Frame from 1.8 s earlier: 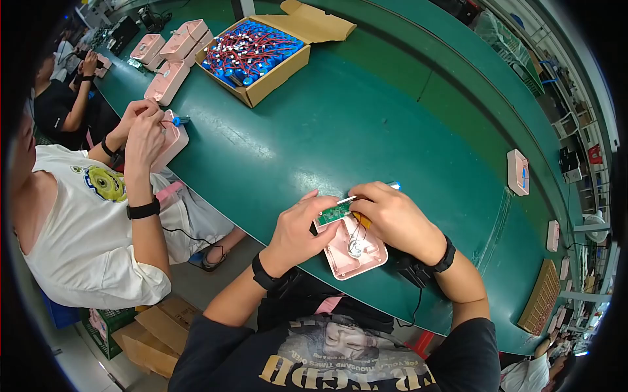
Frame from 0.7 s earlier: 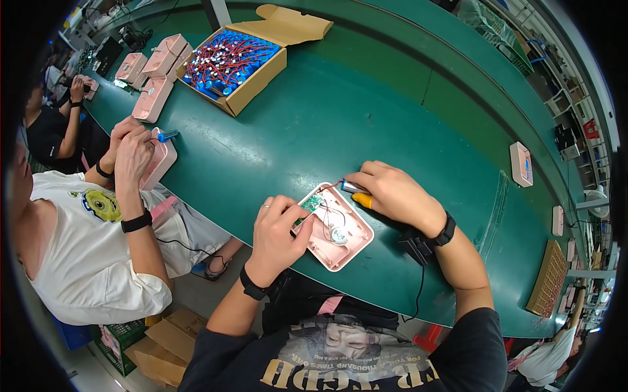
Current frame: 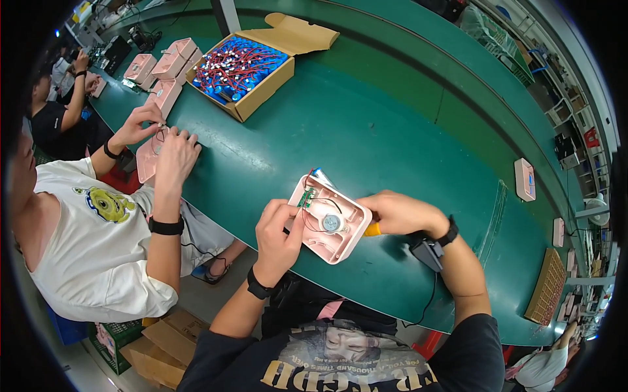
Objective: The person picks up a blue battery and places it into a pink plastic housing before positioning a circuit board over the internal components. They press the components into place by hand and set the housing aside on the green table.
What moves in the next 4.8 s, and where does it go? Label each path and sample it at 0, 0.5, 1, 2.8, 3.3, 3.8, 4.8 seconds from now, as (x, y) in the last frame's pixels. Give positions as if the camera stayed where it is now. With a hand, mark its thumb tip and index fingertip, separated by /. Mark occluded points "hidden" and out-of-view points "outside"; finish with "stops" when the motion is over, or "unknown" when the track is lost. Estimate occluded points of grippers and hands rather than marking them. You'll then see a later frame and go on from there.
pink plastic housing: (330, 220) (328, 219) (333, 226) (334, 232) (329, 232) (331, 231) (455, 129)
pink plastic housing: (150, 159) (150, 159) (150, 159) (150, 159) (150, 159) (150, 159) (213, 176)
blue battery: (322, 177) (322, 177) (322, 177) (346, 213) (335, 214) (337, 211) (464, 131)
blue battery: hidden hidden hidden (205, 136) (205, 136) (205, 136) (210, 149)
green circuit board: (306, 198) (307, 196) (308, 200) (311, 211) (310, 211) (311, 209) hidden
green circuit board: hidden hidden hidden (187, 173) (187, 173) (187, 173) (196, 186)
left hand: (302, 212)/(298, 214) (303, 212)/(299, 214) (303, 214)/(301, 215) (311, 222)/(306, 220) (311, 222)/(305, 220) (311, 221)/(306, 219) (231, 196)/(230, 172)
right hand: (360, 230)/(348, 216) (356, 227)/(345, 218) (367, 232)/(356, 227) (355, 226)/(337, 204) (344, 216)/(332, 200) (345, 224)/(336, 210) (448, 135)/(470, 121)

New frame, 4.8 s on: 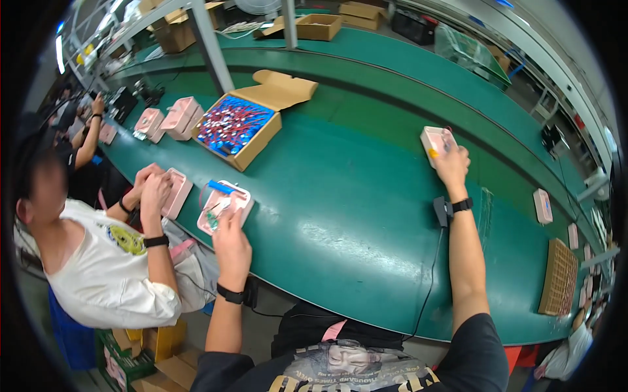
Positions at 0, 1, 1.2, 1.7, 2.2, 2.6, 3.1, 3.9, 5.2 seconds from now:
pink plastic housing: (225, 208) (331, 236) (333, 235) (330, 235) (339, 253) (340, 257) (342, 258) (334, 250) (320, 232)
blue battery: (222, 187) (365, 194) (349, 205) (347, 198) (347, 198) (347, 198) (347, 198) (353, 210) (324, 205)
green circuit board: (211, 220) (320, 217) (327, 217) (330, 208) (323, 234) (328, 234) (329, 235) (325, 232) (305, 218)
left hand: (242, 229)/(239, 208) (312, 227)/(309, 223) (316, 219)/(315, 218) (315, 249)/(305, 225) (325, 247)/(321, 223) (329, 248)/(323, 239) (329, 249)/(325, 245) (320, 246)/(319, 242) (301, 234)/(299, 232)
right hand: (434, 153)/(453, 135) (362, 206)/(349, 193) (357, 212)/(344, 199) (351, 220)/(348, 211) (347, 236)/(341, 229) (349, 241)/(348, 234) (354, 243)/(350, 236) (363, 224)/(351, 217) (367, 249)/(359, 248)

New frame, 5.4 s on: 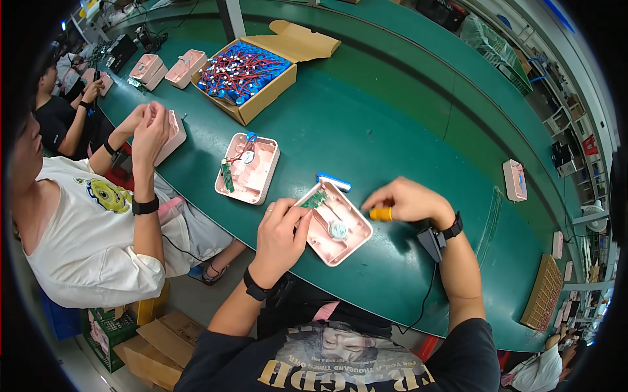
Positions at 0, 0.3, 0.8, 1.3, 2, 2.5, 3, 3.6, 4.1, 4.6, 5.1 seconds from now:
pink plastic housing: (333, 223) (330, 253) (331, 230) (332, 231) (329, 226) (398, 162) (468, 125) (476, 142) stops
pink plastic housing: (247, 169) (247, 169) (247, 169) (247, 169) (247, 169) (247, 169) (299, 193) (309, 197) (348, 185) (342, 198) (332, 195)
blue battery: (334, 182) (341, 200) (354, 219) (350, 228) (342, 210) (414, 153) (478, 126) (484, 144) stops
blue battery: (251, 137) (251, 137) (251, 137) (251, 137) (251, 137) (251, 137) (321, 169) (339, 189) (378, 153) (374, 160) (374, 160)
green circuit board: (314, 201) (325, 224) (313, 208) (314, 209) (318, 206) (395, 140) hidden hidden hidden hidden hidden
green circuit board: (228, 177) (228, 177) (228, 177) (228, 177) (228, 177) (228, 177) (278, 182) (290, 181) (342, 164) (344, 179) (337, 166)
left hand: (305, 216)/(303, 212) (312, 233)/(311, 228) (309, 220)/(304, 219) (309, 222)/(305, 220) (317, 221)/(312, 216) (259, 206)/(243, 190) (297, 234)/(286, 213) (288, 189)/(283, 181) (334, 165)/(333, 168) (339, 173)/(339, 176) (313, 204)/(302, 173)
right hand: (374, 214)/(365, 209) (351, 205)/(337, 191) (352, 222)/(345, 206) (341, 217)/(337, 205) (350, 249)/(349, 214) (407, 183)/(420, 151) (472, 134)/(479, 126) (332, 197)/(324, 179) (382, 161)/(373, 146) (364, 187)/(357, 175) (366, 183)/(360, 172)

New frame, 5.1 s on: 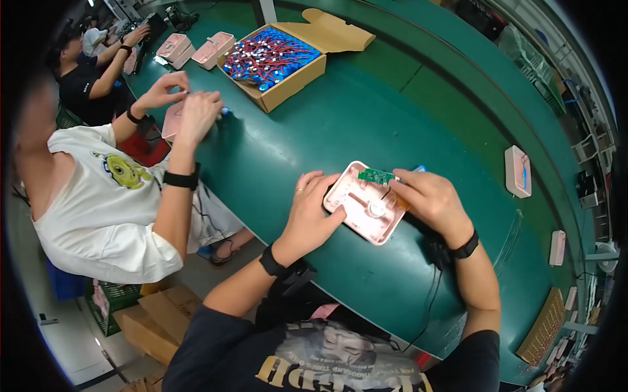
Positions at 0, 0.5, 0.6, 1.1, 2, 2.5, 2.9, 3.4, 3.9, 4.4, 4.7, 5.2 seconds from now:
pink plastic housing: (366, 203) (372, 232) (372, 230) (373, 228) (376, 229) (374, 229) (373, 232) (371, 236) (378, 233) (371, 236) (373, 235) (371, 240)
blue battery: (419, 171) (419, 171) (419, 171) (419, 171) (396, 190) (405, 213) (406, 214) (395, 217) (390, 214) (380, 221) stops
green circuit board: (377, 176) (366, 199) (362, 210) (361, 208) (355, 208) (353, 206) (351, 208) (349, 212) (349, 210) (350, 217) stops
left hand: (345, 209)/(340, 175) (352, 231)/(361, 200) (353, 230)/(360, 201) (356, 226)/(357, 204) (345, 226)/(345, 219) (341, 225)/(339, 220) (339, 226)/(337, 221) (338, 228)/(335, 223) (339, 228)/(337, 223) (347, 229)/(342, 224) (349, 227)/(345, 222) (351, 227)/(347, 222)
right hand: (403, 198)/(399, 186) (389, 212)/(387, 199) (387, 219)/(383, 208) (386, 217)/(383, 208) (399, 201)/(394, 187) (387, 206)/(377, 199) (382, 220)/(376, 201) (372, 223)/(373, 204) (372, 221)/(373, 208) (386, 229)/(377, 212) (385, 224)/(375, 207) (386, 258)/(385, 219)

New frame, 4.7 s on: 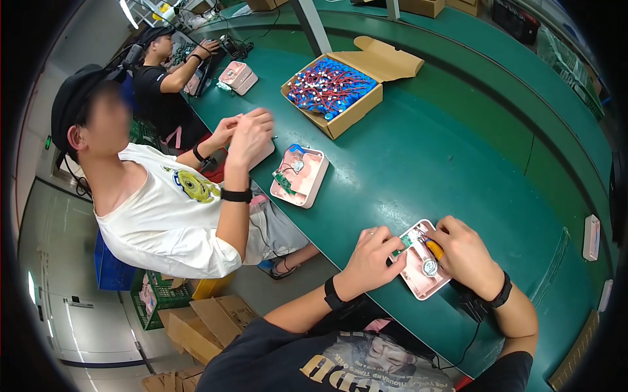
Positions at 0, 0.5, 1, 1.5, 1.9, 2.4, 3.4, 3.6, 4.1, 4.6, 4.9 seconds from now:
pink plastic housing: (424, 260) (422, 266) (466, 202) (552, 162) (562, 178) stops
pink plastic housing: (299, 176) (299, 176) (299, 176) (365, 195) (397, 216) (412, 225) (414, 231) (417, 232) (421, 246) (423, 255) (423, 257)
blue battery: (430, 242) (430, 246) (474, 189) (513, 187) (540, 185) (568, 183) stops
blue battery: (296, 150) (296, 150) (296, 150) (375, 166) (422, 197) (441, 205) (456, 242) hidden hidden hidden hidden
green circuit board: (404, 243) (408, 243) (449, 180) hidden hidden hidden hidden hidden hidden hidden hidden
green circuit board: (284, 182) (284, 182) (284, 182) (345, 191) (383, 203) (410, 210) (417, 210) (423, 213) (435, 191) (413, 228) (411, 232)
left hand: (403, 254)/(400, 248) (405, 254)/(402, 248) (344, 203)/(330, 192) (352, 233)/(358, 222) (375, 231)/(374, 217) (403, 214)/(399, 206) (404, 204)/(402, 207) (411, 206)/(410, 202) (398, 248)/(398, 217) (407, 246)/(411, 223) (408, 247)/(409, 230)
right hand: (438, 251)/(429, 234) (437, 285)/(438, 246) (464, 221)/(473, 177) (538, 167)/(556, 149) (519, 160)/(532, 142) (436, 216)/(433, 194) (447, 214)/(442, 198) (438, 226)/(435, 213) (456, 211)/(451, 200) (433, 239)/(429, 229) (430, 244)/(427, 233)

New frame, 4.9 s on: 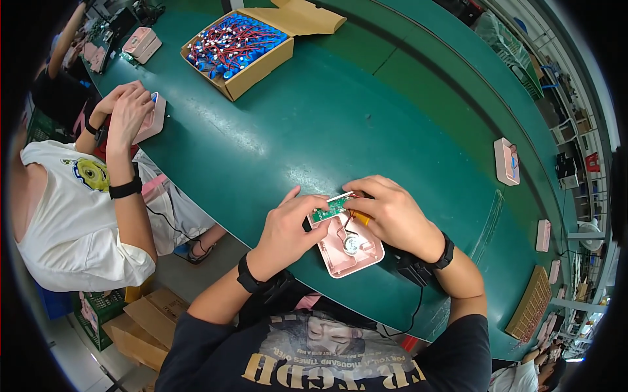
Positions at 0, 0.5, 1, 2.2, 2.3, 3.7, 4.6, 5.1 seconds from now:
pink plastic housing: (347, 238) (351, 237) (346, 229) (340, 228) (342, 227) (501, 150) stops
pink plastic housing: (150, 118) (150, 118) (150, 118) (150, 118) (150, 118) (340, 214) (343, 221) (345, 218)
blue battery: hidden hidden (369, 210) (347, 206) (348, 205) (508, 154) stops
blue battery: hidden (195, 118) (195, 118) (195, 118) (195, 118) (342, 195) (378, 161) (378, 161)
green circuit board: hidden hidden hidden (181, 148) (181, 148) (331, 185) (342, 192) (347, 183)
left hand: (327, 223)/(326, 204) (321, 219)/(322, 212) (313, 214)/(310, 210) (316, 217)/(316, 209) (319, 218)/(318, 209) (308, 187)/(309, 174) (322, 177)/(320, 177) (314, 221)/(303, 191)
right hand: (353, 218)/(349, 207) (364, 207)/(355, 187) (363, 207)/(359, 190) (349, 244)/(353, 202) (348, 248)/(354, 203) (355, 205)/(351, 190) (365, 199)/(357, 186) (361, 195)/(363, 185)

